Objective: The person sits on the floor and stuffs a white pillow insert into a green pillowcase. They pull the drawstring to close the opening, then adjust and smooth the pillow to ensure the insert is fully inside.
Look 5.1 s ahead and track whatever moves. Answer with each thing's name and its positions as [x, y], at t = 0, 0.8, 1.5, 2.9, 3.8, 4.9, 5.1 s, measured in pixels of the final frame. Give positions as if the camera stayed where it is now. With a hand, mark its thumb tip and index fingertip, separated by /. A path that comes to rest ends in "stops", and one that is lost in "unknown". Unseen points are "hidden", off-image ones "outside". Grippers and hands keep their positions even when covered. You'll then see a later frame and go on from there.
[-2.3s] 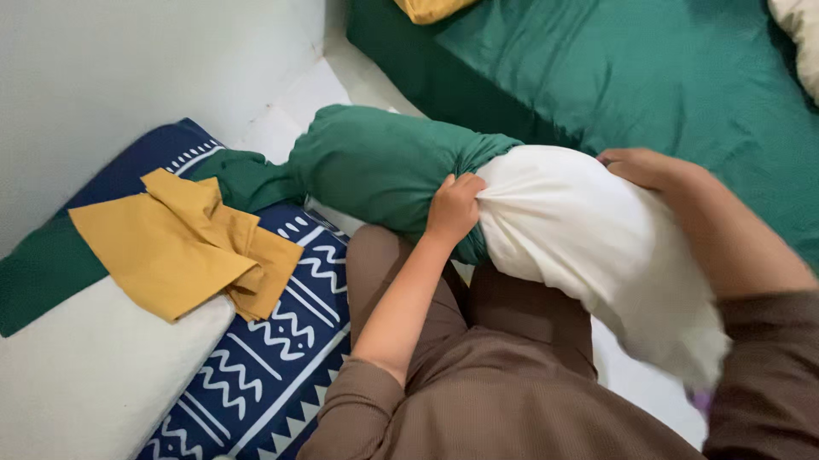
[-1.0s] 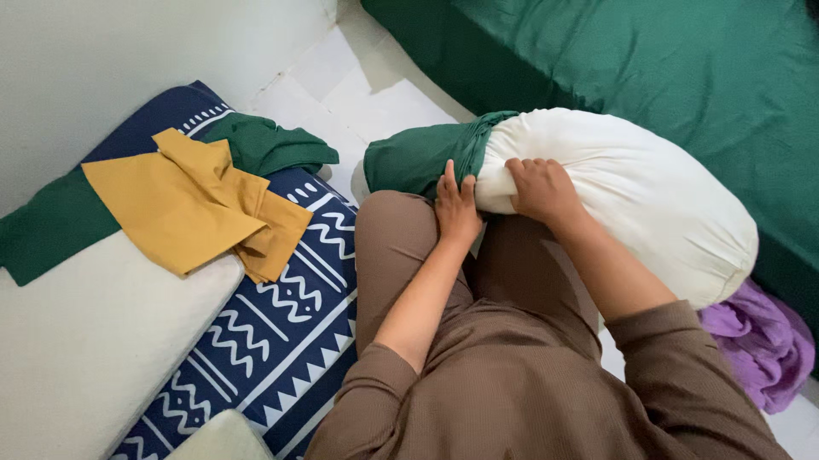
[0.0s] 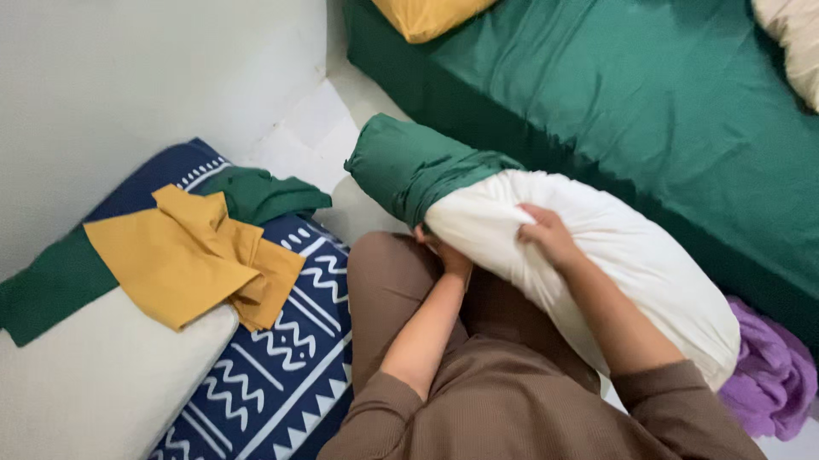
white bolster pillow insert: [550, 249] [533, 211] [532, 242] [550, 252] [534, 237] [479, 261] [475, 260]
green drawstring pillowcase: [416, 169] [379, 132] [356, 171] [391, 166] [346, 158] [331, 202] [344, 201]
left hand: [457, 218]/[424, 212] [449, 195]/[458, 183] [460, 167]/[446, 131] [392, 213]/[393, 207] [445, 170]/[439, 151] [396, 236]/[381, 211] [397, 277]/[346, 262]
right hand: [528, 232]/[514, 213] [560, 256]/[605, 184] [547, 182]/[562, 162] [472, 247]/[466, 229] [437, 277]/[434, 263] [419, 185]/[408, 175] [430, 181]/[422, 183]

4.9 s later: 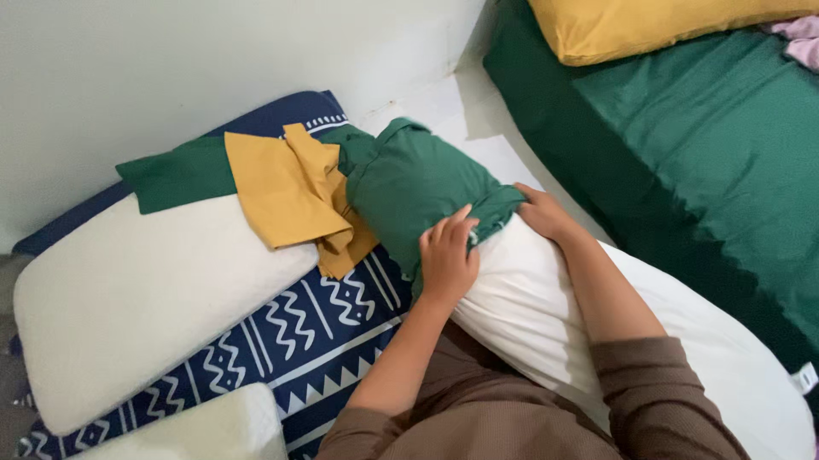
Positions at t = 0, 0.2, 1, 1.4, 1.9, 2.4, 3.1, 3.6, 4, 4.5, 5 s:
white bolster pillow insert: [550, 307] [547, 305] [587, 159] [434, 107] [478, 220] [477, 251] [464, 105] [450, 184] [452, 182] [461, 214] [471, 224]
green drawstring pillowcase: [422, 192] [436, 196] [438, 7] [461, 216] [438, 363] [438, 397] [476, 303] [486, 285] [515, 281] [548, 318] [531, 346]
left hand: [477, 250]/[473, 222] [462, 290]/[420, 257] [486, 140]/[478, 111] [390, 203]/[395, 171] [409, 295]/[417, 242] [420, 325]/[410, 300] [401, 222]/[393, 192] [422, 277]/[414, 245] [470, 268]/[436, 238] [481, 301]/[453, 281] [483, 301]/[454, 253]
right hand: [514, 206]/[504, 192] [527, 207]/[517, 205] outside [560, 226]/[540, 199] [488, 297]/[493, 253] [513, 330]/[507, 301] [514, 218]/[576, 103] [517, 258]/[523, 237] [537, 310]/[539, 284] [568, 305]/[568, 279] [544, 290]/[542, 252]

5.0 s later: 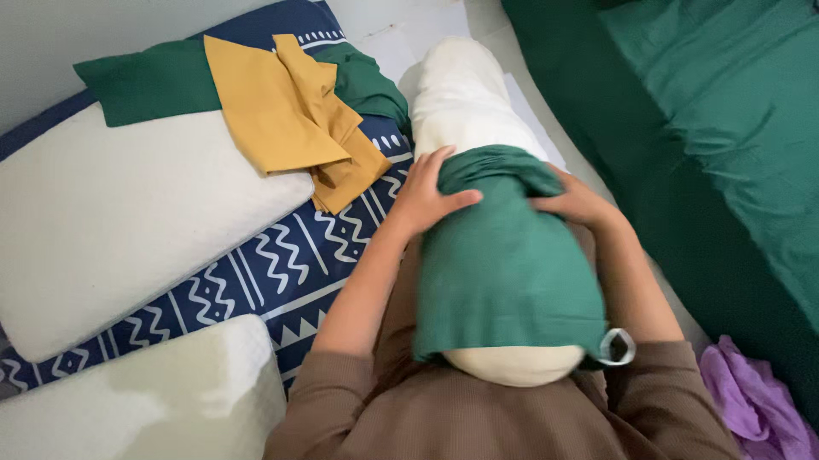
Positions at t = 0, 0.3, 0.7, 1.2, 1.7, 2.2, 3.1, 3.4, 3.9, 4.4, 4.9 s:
white bolster pillow insert: [471, 125] [475, 133] [477, 155] [474, 141] [483, 150] [496, 160] [500, 187] [499, 171] [504, 161] [493, 153] [531, 184]
green drawstring pillowcase: [509, 256] [489, 256] [488, 275] [500, 269] [594, 203] [551, 283] [513, 307] [527, 283] [577, 200] [580, 213] [572, 277]
left hand: [473, 203]/[449, 153] [469, 199]/[461, 161] [420, 250]/[416, 217] [453, 255]/[448, 218] [529, 213]/[532, 199] [467, 271]/[469, 245] [444, 294]/[453, 245] [472, 299]/[471, 235] [537, 250]/[536, 212] [592, 197]/[569, 162] [552, 274]/[566, 230]
right hand: [531, 205]/[534, 169] [508, 204]/[508, 191] [538, 232]/[540, 205] [522, 263]/[529, 221] [593, 243]/[619, 211] [589, 249]/[594, 215] [567, 288]/[567, 250] [562, 308]/[581, 263] [632, 238]/[671, 201] [634, 262]/[647, 220] [623, 279]/[628, 253]

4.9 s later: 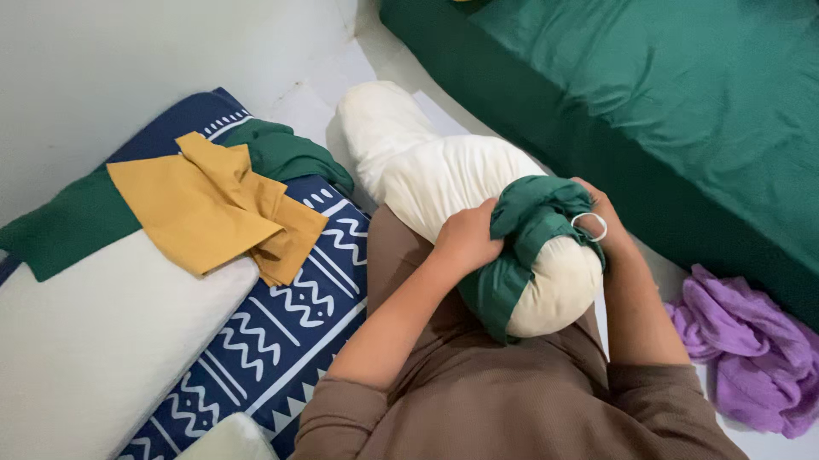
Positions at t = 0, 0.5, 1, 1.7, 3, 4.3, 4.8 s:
white bolster pillow insert: [448, 176] [444, 178] [444, 177] [435, 156] [493, 180] stops
green drawstring pillowcase: [522, 236] [514, 247] [516, 240] [546, 178] [677, 274] [416, 164] [417, 163]
left hand: [500, 241]/[494, 201] [482, 316]/[443, 241] [495, 290]/[470, 256] [543, 247]/[497, 153] [602, 290]/[603, 244] [406, 212]/[391, 178] [351, 224]/[348, 223]
right hand: [566, 219]/[559, 196] [563, 260]/[554, 249] [563, 245]/[545, 235] [611, 236]/[584, 226] [724, 275]/[755, 249] [471, 152]/[461, 139] [499, 141]/[494, 131]

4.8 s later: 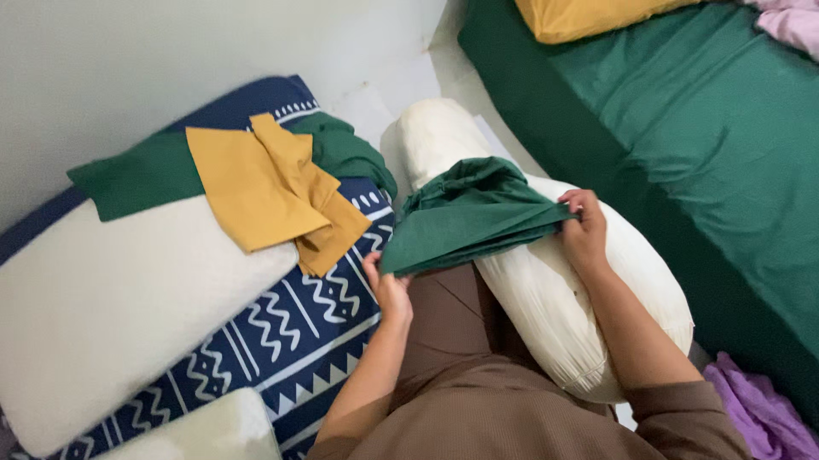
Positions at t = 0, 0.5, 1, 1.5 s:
green drawstring pillowcase: [471, 217] [463, 48] [462, 154] [418, 37]
left hand: [386, 258]/[384, 255] outside [393, 226]/[401, 212] [343, 79]/[343, 65]
right hand: [564, 219]/[563, 209] [630, 29]/[635, 10] [551, 190]/[541, 186] [603, 3]/outside

